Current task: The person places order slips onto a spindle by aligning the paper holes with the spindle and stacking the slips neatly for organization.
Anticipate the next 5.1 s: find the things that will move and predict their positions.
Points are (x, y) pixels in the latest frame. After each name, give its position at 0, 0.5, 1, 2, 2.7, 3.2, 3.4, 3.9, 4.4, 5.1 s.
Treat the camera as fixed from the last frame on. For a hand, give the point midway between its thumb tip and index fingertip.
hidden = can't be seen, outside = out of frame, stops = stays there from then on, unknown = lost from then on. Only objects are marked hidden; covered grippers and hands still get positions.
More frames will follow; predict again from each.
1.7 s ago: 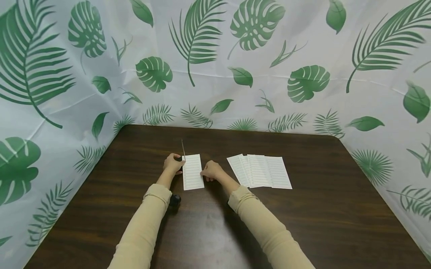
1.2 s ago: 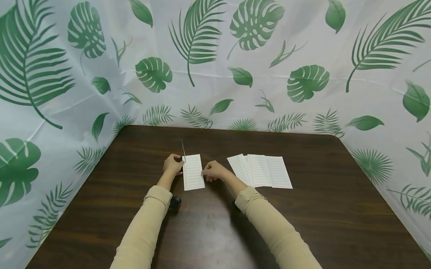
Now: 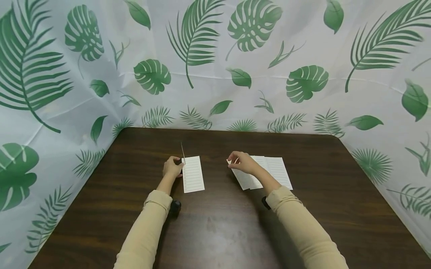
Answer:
white lined order slip: (240, 175) (238, 173) (236, 173) (229, 165) (229, 165) (230, 164) (230, 164) (224, 166) (218, 165) (212, 168)
left hand: (189, 161) (189, 161) (189, 161) (189, 161) (189, 161) (189, 159) (187, 159) (184, 161) (197, 160) (212, 162)
right hand: (236, 164) (246, 170) (241, 173) (241, 153) (238, 159) (239, 158) (238, 157) (233, 159) (228, 159) (223, 162)

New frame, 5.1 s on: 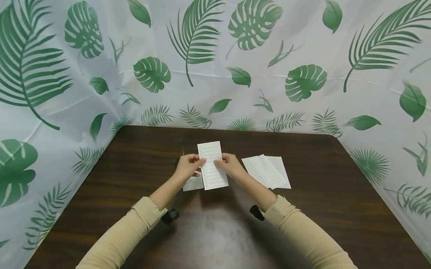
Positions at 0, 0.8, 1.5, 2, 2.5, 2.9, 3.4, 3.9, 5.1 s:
white lined order slip: (213, 165) (201, 155) (191, 145) (190, 148) (191, 146) (189, 146) (190, 148) (189, 149) (191, 157)
left hand: (212, 160) (199, 145) (188, 134) (188, 135) (189, 134) (188, 134) (189, 136) (188, 137) (189, 147)
right hand: (222, 160) (216, 161) (206, 151) (206, 152) (206, 152) (204, 151) (205, 153) (204, 154) (205, 163)

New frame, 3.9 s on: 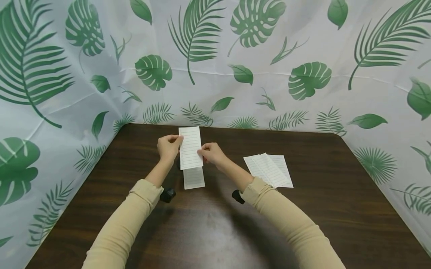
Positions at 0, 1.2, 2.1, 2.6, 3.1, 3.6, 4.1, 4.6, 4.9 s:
white lined order slip: (191, 148) (192, 156) (193, 167) stops
left hand: (190, 136) (191, 145) (191, 157) stops
right hand: (206, 153) (207, 162) (208, 173) (209, 174) (209, 174) (209, 174) (211, 170) (217, 168) (223, 168)

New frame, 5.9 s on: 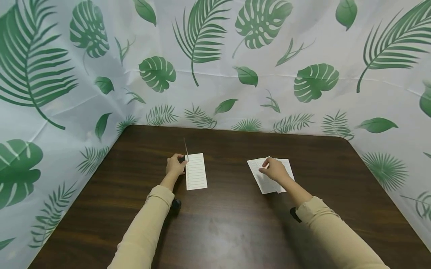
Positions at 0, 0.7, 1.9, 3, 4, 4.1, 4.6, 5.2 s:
white lined order slip: (277, 182) (278, 174) (276, 171) (259, 165) (237, 164) (236, 164) (229, 164) (220, 166)
left hand: (192, 158) (193, 159) (193, 158) (192, 159) (189, 156) (187, 156) (199, 158) (218, 161)
right hand: (268, 169) (287, 172) (280, 167) (263, 162) (243, 159) (242, 159) (234, 159) (227, 162)

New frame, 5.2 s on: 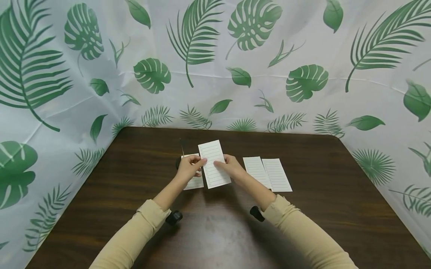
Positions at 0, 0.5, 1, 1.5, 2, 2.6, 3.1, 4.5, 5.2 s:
white lined order slip: (214, 164) (208, 161) (200, 154) (191, 146) (190, 144) (188, 146) (188, 148) (189, 150) (190, 161)
left hand: (213, 160) (207, 156) (198, 144) (189, 135) (188, 134) (186, 135) (187, 137) (188, 138) (188, 150)
right hand: (222, 161) (221, 164) (213, 157) (204, 149) (203, 148) (200, 149) (201, 151) (202, 155) (204, 164)

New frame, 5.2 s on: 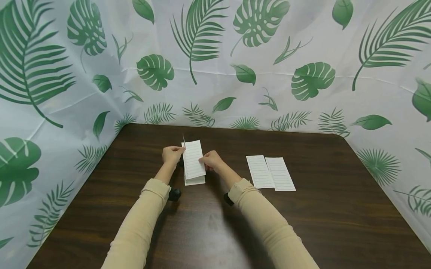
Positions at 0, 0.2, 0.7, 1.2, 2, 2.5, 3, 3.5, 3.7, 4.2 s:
right hand: (207, 162) (207, 165) (210, 170) (211, 173) (213, 172) (213, 172) (212, 169) (217, 170) (221, 168) (233, 167)

